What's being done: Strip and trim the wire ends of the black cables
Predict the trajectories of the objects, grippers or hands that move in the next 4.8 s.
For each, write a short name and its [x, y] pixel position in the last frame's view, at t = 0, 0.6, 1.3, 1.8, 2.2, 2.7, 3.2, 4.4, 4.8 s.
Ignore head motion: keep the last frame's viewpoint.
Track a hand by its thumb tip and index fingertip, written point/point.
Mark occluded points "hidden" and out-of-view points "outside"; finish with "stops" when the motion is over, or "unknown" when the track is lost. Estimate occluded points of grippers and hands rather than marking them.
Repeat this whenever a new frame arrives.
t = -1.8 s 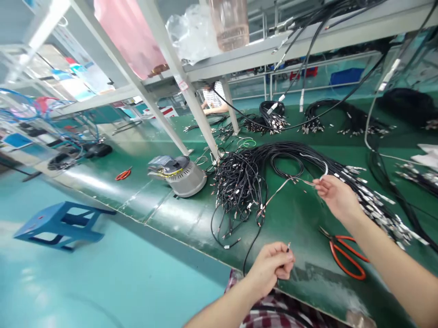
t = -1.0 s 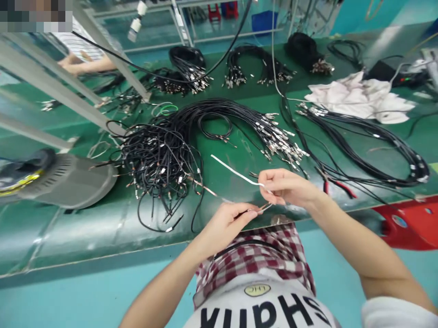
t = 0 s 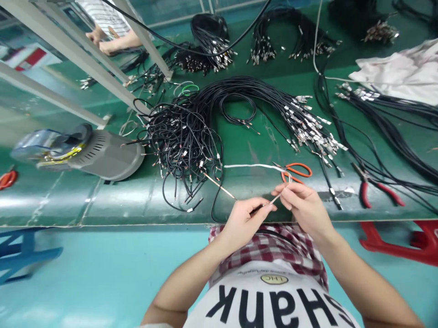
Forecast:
black cable with stripped end: [255, 210] [259, 210] [262, 197] [263, 201] [260, 217] [226, 217] [225, 193] [231, 206] [234, 206]
thin copper foil tape strip with white backing: [268, 168] [257, 169] [260, 174] [268, 166] [252, 190] [280, 190] [263, 182] [252, 202] [252, 203]
left hand: [272, 207]/[277, 210] [272, 207]/[274, 206] [281, 196]/[287, 201] [289, 203]/[280, 214] [280, 223]/[278, 231] [248, 216]/[251, 220] [243, 194]/[244, 200] [250, 208]/[250, 201] [256, 209]/[254, 201]
right hand: [281, 192]/[278, 192] [288, 192]/[281, 194] [298, 213]/[284, 208] [297, 217]/[287, 206] [291, 218]/[273, 212] [299, 165]/[294, 167] [306, 187]/[298, 167] [263, 203]/[265, 206] [266, 204]/[266, 207]

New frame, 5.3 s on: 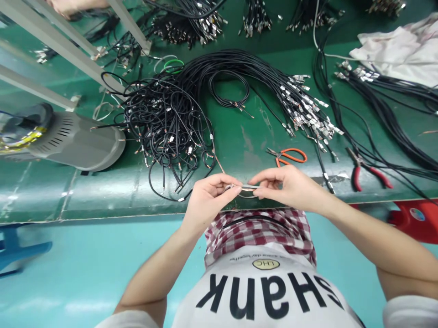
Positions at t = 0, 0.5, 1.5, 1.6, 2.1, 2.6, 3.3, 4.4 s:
black cable with stripped end: [224, 189] [216, 181] [251, 171] [251, 171] [247, 166] [247, 166] [244, 175] [243, 192]
thin copper foil tape strip with white backing: [246, 188] [245, 186] [281, 143] [281, 142] [276, 145] [261, 154] [255, 151] [261, 165]
left hand: [242, 189]/[240, 186] [232, 184]/[229, 178] [271, 170]/[267, 171] [271, 170]/[266, 171] [268, 164]/[265, 167] [266, 165]/[262, 167] [264, 171]/[262, 170] [260, 192]/[265, 181]
right hand: [254, 194]/[250, 189] [261, 200]/[255, 192] [292, 148]/[291, 147] [293, 146]/[292, 146] [288, 150]/[281, 145] [265, 164]/[261, 160] [269, 158]/[262, 157] [271, 193]/[269, 198]

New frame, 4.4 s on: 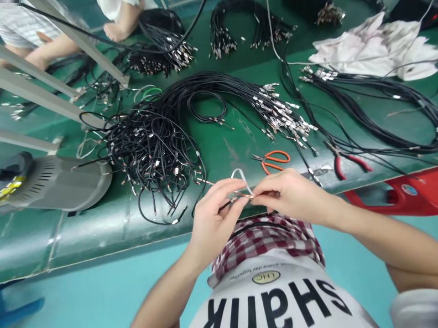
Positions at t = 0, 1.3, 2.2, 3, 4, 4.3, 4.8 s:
black cable with stripped end: [227, 204] [232, 214] [229, 208] [226, 206] [233, 206] [235, 207] [236, 209]
thin copper foil tape strip with white backing: [241, 175] [245, 198] [245, 193] [248, 200] [241, 194] [238, 195] [236, 195]
left hand: [243, 201]/[247, 190] [253, 213]/[252, 210] [247, 205]/[243, 203] [240, 202]/[236, 204] [249, 206]/[249, 213] [250, 208]/[251, 214] [250, 210]/[251, 216]
right hand: [255, 200]/[254, 205] [269, 210]/[264, 217] [269, 199]/[266, 206] [267, 200]/[265, 205] [266, 200]/[265, 207] [259, 207]/[255, 202] [257, 208]/[257, 212]

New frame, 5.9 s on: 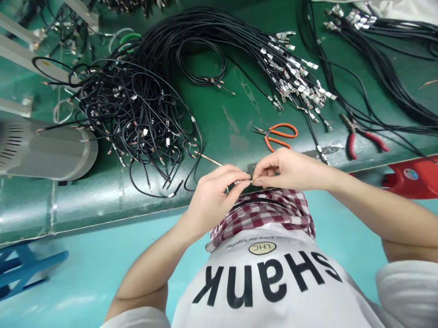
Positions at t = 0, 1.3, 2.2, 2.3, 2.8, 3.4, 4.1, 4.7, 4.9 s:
black cable with stripped end: [231, 187] [209, 161] [197, 174] [197, 177] [179, 226] [201, 234] [205, 186] [229, 173] [229, 175]
thin copper foil tape strip with white backing: [246, 179] [229, 174] [238, 187] [236, 187] [232, 188] [232, 187] [229, 189] [239, 191] [239, 190]
left hand: [247, 184]/[252, 180] [225, 158]/[225, 157] [212, 176]/[216, 171] [211, 183]/[215, 176] [190, 225]/[190, 219] [205, 254]/[212, 230] [219, 192]/[221, 187] [237, 171]/[242, 166] [234, 168]/[243, 166]
right hand: [257, 184]/[257, 188] [244, 177]/[242, 179] [252, 171]/[250, 174] [253, 171]/[250, 174] [253, 172]/[252, 171] [255, 171]/[252, 168] [243, 170]/[246, 172] [247, 180]/[248, 178] [247, 179]/[248, 178]

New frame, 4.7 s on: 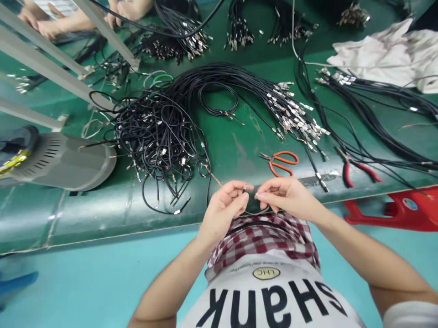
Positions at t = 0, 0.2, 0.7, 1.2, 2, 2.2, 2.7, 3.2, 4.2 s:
black cable with stripped end: [242, 194] [241, 196] [240, 190] [246, 196] [244, 194] [243, 194] [242, 193] [237, 202] [243, 202]
thin copper foil tape strip with white backing: [250, 211] [249, 210] [249, 209] [252, 207] [253, 202] [253, 202] [253, 201] [247, 195] [243, 190]
left hand: [250, 193]/[252, 189] [247, 190]/[253, 189] [245, 186]/[251, 187] [256, 200]/[257, 200] [254, 198]/[253, 202] [254, 199]/[253, 203] [254, 199]/[251, 195] [250, 205]/[250, 197] [255, 205]/[254, 199]
right hand: [257, 202]/[257, 200] [257, 201]/[257, 200] [259, 199]/[259, 201] [262, 208]/[266, 196] [260, 205]/[259, 205] stops

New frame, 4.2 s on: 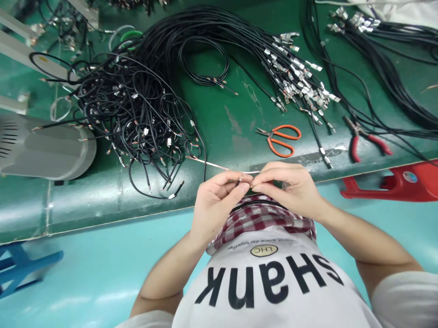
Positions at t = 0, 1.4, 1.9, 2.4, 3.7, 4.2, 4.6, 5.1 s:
black cable with stripped end: [237, 184] [238, 185] [233, 186] [233, 188] [237, 192] [239, 189] [242, 176] [243, 166]
thin copper foil tape strip with white backing: [236, 170] [236, 165] [237, 164] [239, 161] [237, 165] [237, 165] [247, 169] [253, 172]
left hand: [251, 187]/[249, 180] [249, 188]/[252, 183] [251, 189]/[249, 179] [250, 189]/[250, 185] [250, 186]/[255, 181] [255, 188]/[258, 183] [253, 182]/[250, 167] [248, 172]/[254, 174]
right hand: [256, 188]/[252, 189] [255, 188]/[252, 179] [257, 185]/[256, 184] [260, 182]/[250, 169] [257, 192]/[257, 179] [259, 188]/[255, 173] [260, 185]/[262, 180] [259, 183]/[261, 176]

